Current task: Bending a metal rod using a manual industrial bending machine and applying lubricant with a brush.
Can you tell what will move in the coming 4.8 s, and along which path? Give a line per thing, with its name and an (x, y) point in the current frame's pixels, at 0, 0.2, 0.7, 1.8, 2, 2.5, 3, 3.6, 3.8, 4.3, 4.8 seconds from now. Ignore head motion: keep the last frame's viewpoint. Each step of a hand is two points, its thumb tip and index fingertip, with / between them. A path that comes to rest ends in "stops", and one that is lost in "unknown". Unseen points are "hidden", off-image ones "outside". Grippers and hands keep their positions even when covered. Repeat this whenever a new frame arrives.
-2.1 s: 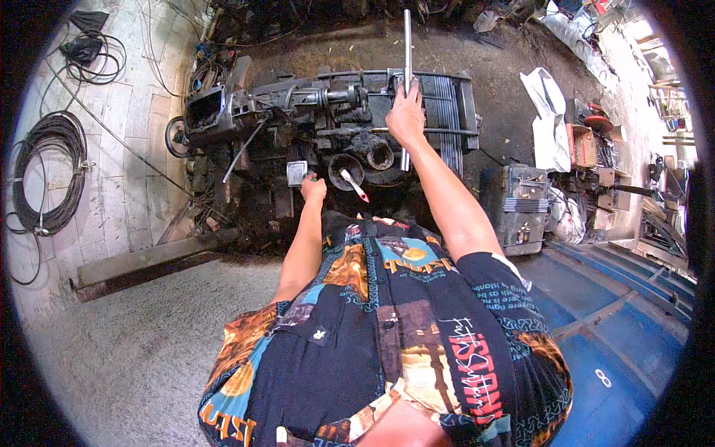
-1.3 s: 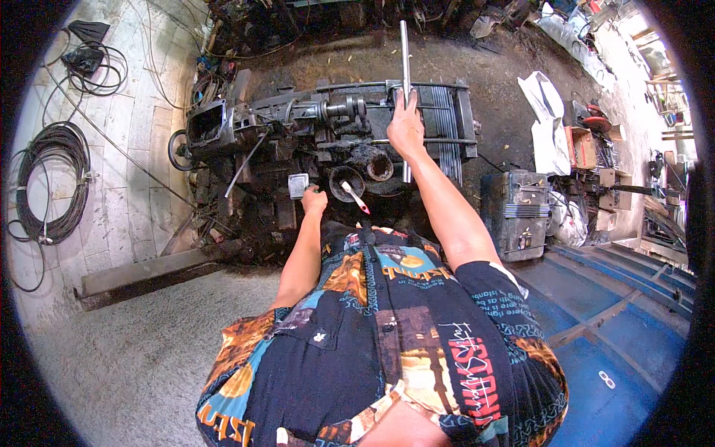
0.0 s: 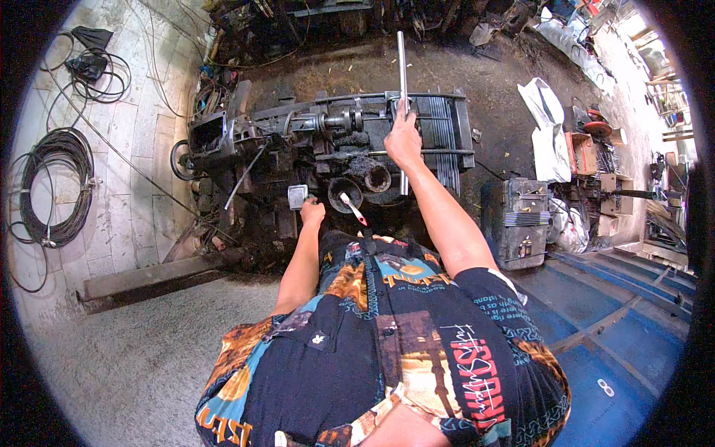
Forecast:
long shiny steel handle bar: (403, 111) (406, 112) (406, 111) (412, 111) (410, 112) (413, 112) (412, 111) (415, 112) stops
right hand: (397, 134)/(406, 101) (397, 134)/(410, 99) (399, 130)/(409, 97) (405, 112)/(409, 84) (404, 112)/(409, 84) (406, 111)/(407, 86) (403, 112)/(404, 92) (406, 111)/(407, 90) (405, 111)/(408, 93) (405, 113)/(410, 93) (408, 113)/(412, 98)

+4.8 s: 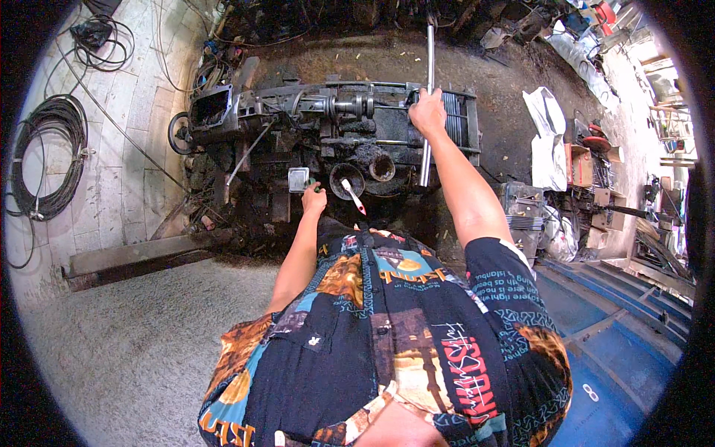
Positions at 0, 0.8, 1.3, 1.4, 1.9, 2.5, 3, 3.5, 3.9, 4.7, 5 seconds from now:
right hand: (418, 106)/(424, 92) (409, 100)/(409, 77) (413, 115)/(410, 96) (415, 114)/(413, 96) (411, 114)/(412, 95) (416, 114)/(415, 91) (425, 100)/(432, 72) (426, 99)/(442, 75) (427, 99)/(446, 78) (431, 98)/(444, 91) (432, 97)/(444, 92)

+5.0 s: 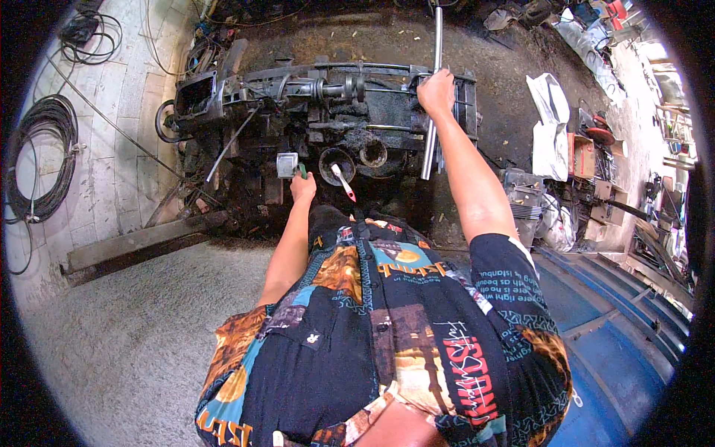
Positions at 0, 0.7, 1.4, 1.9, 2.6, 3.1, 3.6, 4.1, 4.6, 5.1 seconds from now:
long shiny steel handle bar: (436, 88) (439, 89) (440, 90) (442, 88) (458, 95) (459, 94) (461, 94) (449, 78) (456, 81) (458, 98)
green switch lever: (303, 171) (302, 171) (303, 171) (303, 171) (308, 178) (312, 180) (308, 177) (310, 185) stops
dark metal sliding vise: (417, 88) (419, 90) (419, 90) (421, 89) (427, 96) (425, 96) (434, 92) stops
left hand: (309, 172)/(300, 172) (309, 172)/(302, 173) (309, 172)/(302, 174) (310, 172)/(301, 172) (315, 184)/(317, 188) (315, 187)/(301, 188) (312, 173)/(307, 169) (433, 45)/(454, 40) (453, 48)/(451, 44) (465, 64)/(452, 45)
right hand: (428, 80)/(441, 75) (431, 82)/(444, 75) (433, 80)/(446, 76) (433, 78)/(447, 75) (445, 82)/(462, 79) (445, 79)/(464, 80) (454, 91)/(466, 86) (439, 117)/(442, 129) (450, 131)/(452, 139) (449, 159)/(449, 168)

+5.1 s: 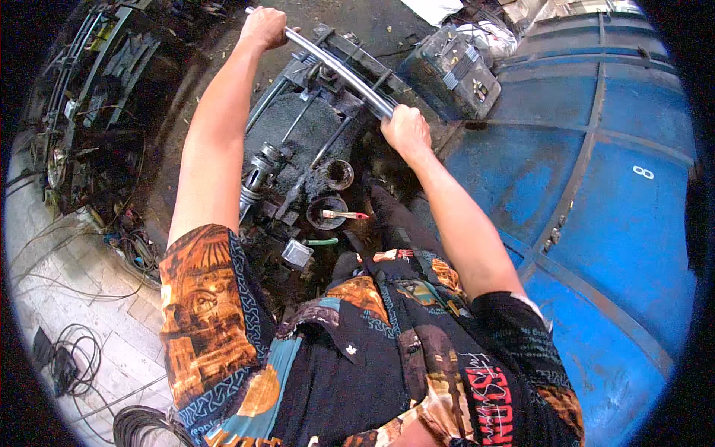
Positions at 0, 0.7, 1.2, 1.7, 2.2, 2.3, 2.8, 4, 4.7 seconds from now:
long shiny steel handle bar: (333, 65) (303, 78) (347, 69) (356, 67) (411, 27) (408, 20) (380, 17) (377, 74) (450, 183)
green switch lever: (322, 241) (322, 241) (322, 241) (322, 241) (322, 241) (322, 241) (322, 241) (322, 241) (329, 255)
thin steel rod: (298, 117) (298, 117) (349, 100) (392, 89) hidden hidden hidden hidden hidden
thin steel rod: hidden hidden hidden hidden hidden hidden hidden (359, 116) (345, 132)
left hand: (300, 31)/(271, 31) (254, 107)/(247, 117) (315, 137)/(304, 151) (376, 82)/(367, 80) (292, 91)/(278, 78) (292, 104)/(276, 89) (302, 135)/(280, 133) (282, 108)/(260, 106) (325, 252)/(307, 258)
right hand: (388, 119)/(396, 122) (380, 48)/(381, 44) (381, 92)/(381, 79) (406, 109)/(404, 104) (381, 91)/(376, 87) (380, 93)/(373, 89) (320, 88)/(310, 89) (399, 116)/(398, 114) (370, 138)/(372, 136)

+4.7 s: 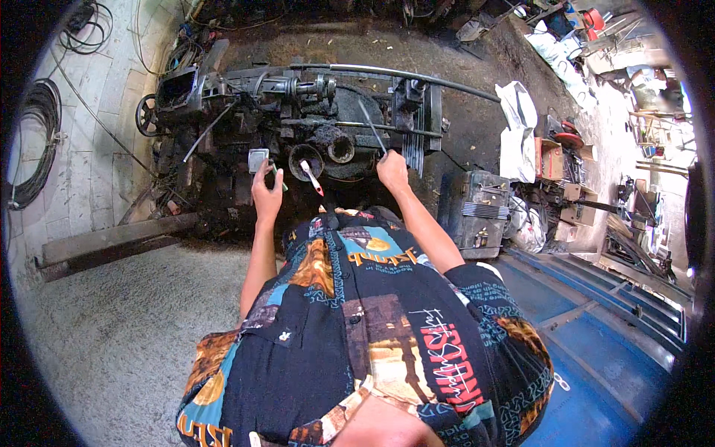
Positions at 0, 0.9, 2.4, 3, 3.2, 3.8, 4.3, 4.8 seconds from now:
long shiny steel handle bar: (404, 74) (404, 74) (404, 74) (376, 77) (384, 72) (372, 73) (391, 74) (391, 74)
green switch lever: (278, 179) (262, 165) stops
thin steel rod: (378, 137) (420, 121) (413, 166) (401, 125) (404, 119) (407, 113) (411, 120) (403, 120)
left hand: (280, 170)/(267, 160) (328, 153)/(325, 142) (325, 122)/(315, 114) (299, 87)/(293, 81) (306, 84)/(297, 80) (312, 89)/(305, 84) (314, 107)/(313, 101) (307, 104)/(309, 109)
right hand: (385, 157)/(387, 160) (418, 113)/(407, 109) (412, 170)/(410, 163) (399, 123)/(395, 122) (400, 118)/(396, 116) (401, 113)/(395, 111) (403, 120)/(397, 114) (397, 118)/(391, 116)

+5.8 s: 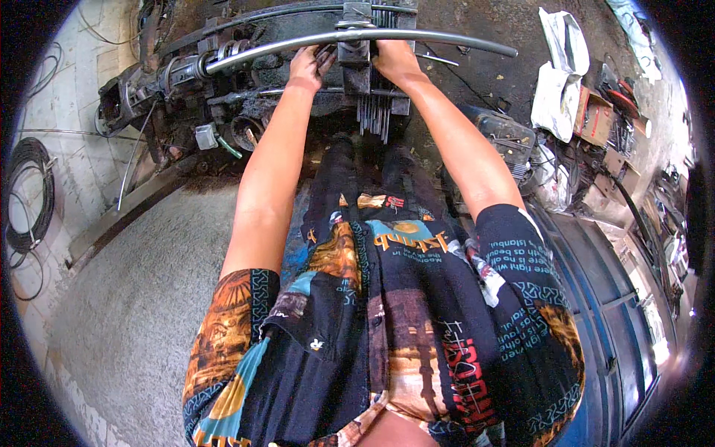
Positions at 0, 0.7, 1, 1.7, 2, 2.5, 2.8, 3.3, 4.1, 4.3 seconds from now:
long shiny steel handle bar: (357, 35) (357, 35) (357, 35) (357, 35) (357, 35) (357, 35) (357, 35) (407, 30) (448, 15) (459, 47)
thin steel rod: (389, 54) (393, 50) (395, 50) (394, 50) (394, 49) (392, 48) (393, 48) (425, 34) stops
dark metal sliding vise: (355, 56) (384, 55) (390, 54) stops
left hand: (319, 40)/(321, 38) (326, 43)/(330, 43) (331, 44)/(331, 44) (328, 45)/(329, 44) (328, 43)/(331, 45) (331, 44)/(331, 46) (328, 43)/(333, 45) (318, 65)/(320, 62) (277, 74)/(290, 70) (292, 62)/(303, 58)
right hand: (380, 54)/(367, 30) (408, 53)/(404, 41) (410, 52)/(404, 35) (411, 56)/(405, 39) (409, 57)/(403, 32) (408, 55)/(405, 39) (408, 54)/(408, 37) (444, 25)/(460, 11) (440, 0)/outside (461, 34)/(472, 38)

